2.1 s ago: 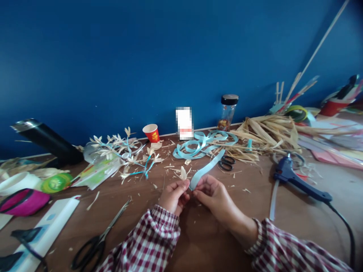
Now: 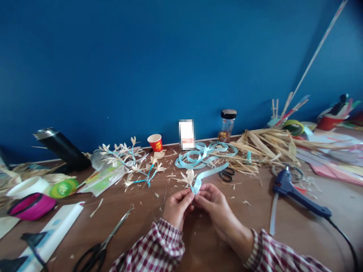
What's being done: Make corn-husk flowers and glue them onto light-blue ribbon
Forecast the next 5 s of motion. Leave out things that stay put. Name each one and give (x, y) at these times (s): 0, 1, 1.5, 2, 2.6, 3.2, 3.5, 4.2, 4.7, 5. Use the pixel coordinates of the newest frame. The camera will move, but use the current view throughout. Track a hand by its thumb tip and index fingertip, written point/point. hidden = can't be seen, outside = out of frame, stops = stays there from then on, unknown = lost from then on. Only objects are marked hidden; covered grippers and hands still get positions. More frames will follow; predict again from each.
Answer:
corn-husk flower on a thin stem: (189, 178) (189, 179) (190, 179) (191, 183) (186, 183) (184, 185) stops
light-blue ribbon strip: (209, 172) (211, 172) (211, 177) (211, 179) (209, 177) (211, 178) stops
left hand: (195, 193)/(194, 190) (196, 195)/(194, 194) (196, 195)/(193, 190) (188, 192)/(189, 193) (193, 193)/(190, 192) (193, 192)/(189, 194) (192, 190)/(191, 189) (194, 191)/(193, 193) stops
right hand: (196, 196)/(201, 191) (200, 189)/(196, 194) (197, 193)/(197, 196) (195, 197)/(194, 198) (195, 199)/(195, 200) (193, 195)/(198, 204) (195, 194)/(197, 204) (196, 198)/(200, 211) (194, 199)/(195, 205) (194, 198)/(198, 207)

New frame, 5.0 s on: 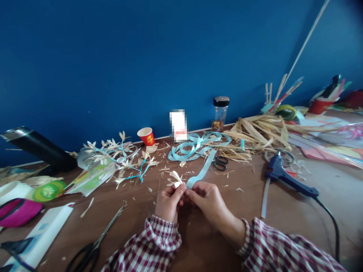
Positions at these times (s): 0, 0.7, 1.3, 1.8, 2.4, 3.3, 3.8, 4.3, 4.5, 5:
light-blue ribbon strip: (204, 171) (201, 171) (202, 171) (202, 168) (202, 173) (202, 171) (206, 167) (204, 170) (200, 174) (193, 201)
left hand: (187, 184)/(186, 187) (184, 183)/(181, 189) (185, 184)/(182, 190) (185, 186)/(183, 190) (185, 184)/(181, 192) (188, 188)/(188, 190) (182, 185)/(181, 187) (187, 190)/(186, 191) stops
right hand: (186, 191)/(190, 199) (184, 194)/(185, 199) (184, 192)/(187, 200) (190, 186)/(193, 190) (187, 190)/(195, 197) (188, 191)/(194, 193) (195, 181)/(190, 182) (190, 190)/(189, 195) (191, 189)/(192, 196) (190, 195)/(189, 199)

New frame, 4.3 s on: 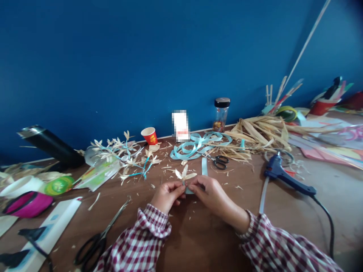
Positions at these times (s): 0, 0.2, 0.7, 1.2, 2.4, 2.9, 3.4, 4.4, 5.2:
corn-husk flower on a thin stem: (184, 175) (184, 175) (182, 177) (183, 178) (175, 189) (174, 190) (176, 190) (181, 189) (182, 188)
light-blue ribbon strip: (204, 168) (200, 171) (194, 196) (194, 197) (201, 197) (220, 195) (219, 194) (222, 187) (223, 188)
left hand: (188, 186)/(187, 187) (189, 187)/(188, 188) (188, 189)/(188, 189) (189, 189)/(185, 190) (177, 200)/(174, 203) (180, 200)/(174, 202) unknown
right hand: (191, 186)/(190, 190) (192, 185)/(193, 191) (191, 191)/(190, 195) (191, 192)/(189, 195) (225, 191)/(221, 184) (192, 223)/(183, 206) (191, 211)/(182, 206) (188, 208)/(188, 213) (185, 206)/(188, 212)

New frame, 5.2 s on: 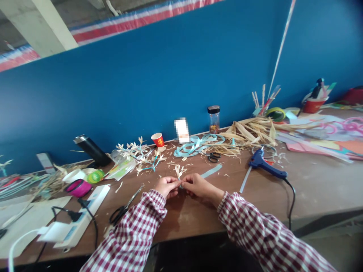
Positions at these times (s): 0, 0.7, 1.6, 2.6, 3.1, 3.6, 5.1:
corn-husk flower on a thin stem: (179, 173) (179, 172) (181, 173) (180, 175) (179, 176) (180, 177) (174, 181)
light-blue ribbon strip: (209, 172) (201, 167) (202, 167) (200, 166) (200, 166) (201, 167) (199, 170)
left hand: (183, 180)/(179, 182) (183, 181)/(178, 182) (181, 185)/(180, 181) (181, 187)/(180, 184) (180, 186)/(179, 184) (180, 187)/(179, 186) (180, 192)/(178, 191)

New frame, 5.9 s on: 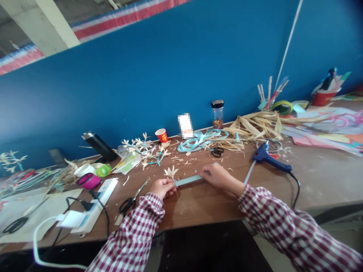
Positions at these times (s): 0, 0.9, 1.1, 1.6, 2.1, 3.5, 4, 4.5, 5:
corn-husk flower on a thin stem: (171, 175) (175, 175) (176, 174) (178, 174) (179, 174) stops
light-blue ribbon strip: (190, 180) (208, 175) (209, 174) (211, 173) (210, 173) (204, 175) (204, 175) (203, 176) (201, 176)
right hand: (202, 174)/(203, 177) (180, 188)/(181, 185) (186, 182)/(182, 180) (184, 185)/(184, 185) (185, 186)/(184, 186) unknown

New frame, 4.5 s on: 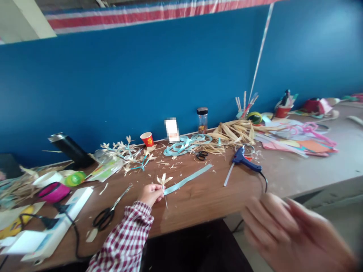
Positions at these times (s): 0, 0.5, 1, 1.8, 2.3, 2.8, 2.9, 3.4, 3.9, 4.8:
right hand: (272, 214)/(260, 218) (253, 196)/(241, 192) (270, 201)/(268, 227) (259, 201)/(255, 205) unknown

